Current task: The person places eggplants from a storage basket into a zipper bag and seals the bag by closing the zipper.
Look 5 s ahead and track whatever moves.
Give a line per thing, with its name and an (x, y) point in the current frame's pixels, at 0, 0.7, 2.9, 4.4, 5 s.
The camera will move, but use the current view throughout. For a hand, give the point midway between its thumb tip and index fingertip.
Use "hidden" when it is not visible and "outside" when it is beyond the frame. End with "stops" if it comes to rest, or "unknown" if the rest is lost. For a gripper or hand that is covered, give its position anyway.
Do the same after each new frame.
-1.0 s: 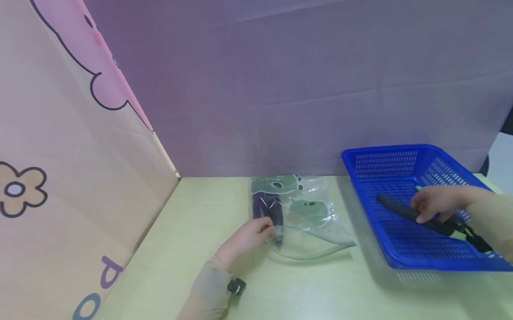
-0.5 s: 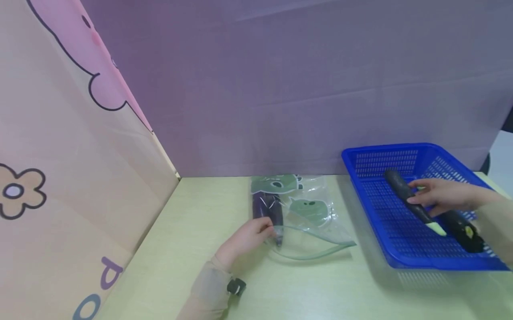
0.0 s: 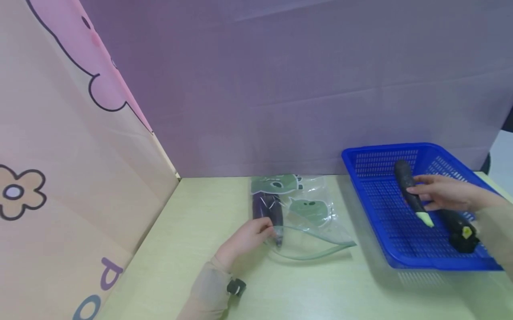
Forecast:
dark eggplant with green stem: (415, 193) (417, 183) hidden (336, 219) (323, 227)

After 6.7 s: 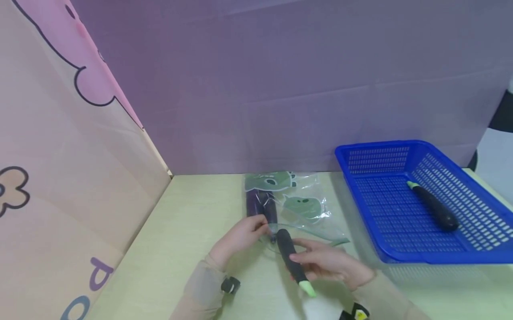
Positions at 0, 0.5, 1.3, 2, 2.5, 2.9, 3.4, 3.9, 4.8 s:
dark eggplant with green stem: (293, 260) (291, 260) (290, 250) (288, 244) (285, 240) (284, 235) (284, 234) (283, 229) (281, 219)
right hand: (290, 248) (289, 249) (287, 241) (287, 235) (284, 231) (281, 228) (279, 227) (280, 225) (282, 212)

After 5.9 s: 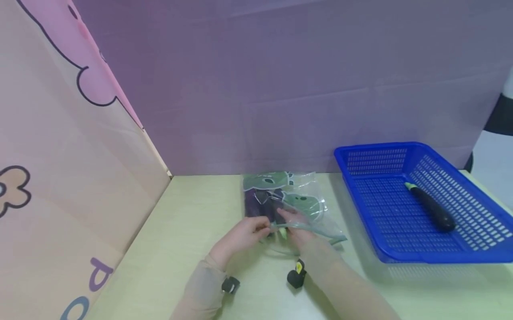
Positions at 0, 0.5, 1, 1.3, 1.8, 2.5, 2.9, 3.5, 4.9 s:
right hand: (281, 208) (280, 209) (278, 214) (277, 217) (278, 216) (281, 224) (282, 232) (290, 237) (298, 236)

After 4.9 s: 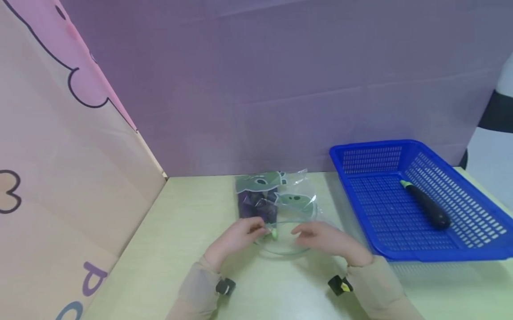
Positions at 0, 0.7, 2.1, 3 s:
right hand: (294, 236) (299, 230) (318, 210) (355, 182)

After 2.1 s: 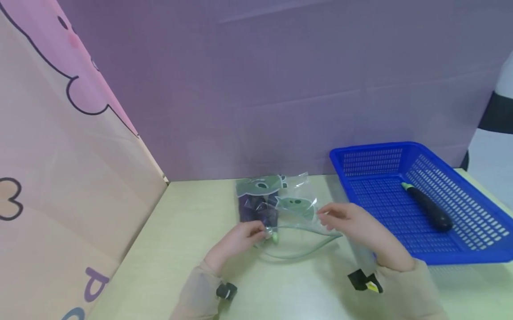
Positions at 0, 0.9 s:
right hand: (319, 214) (356, 184)

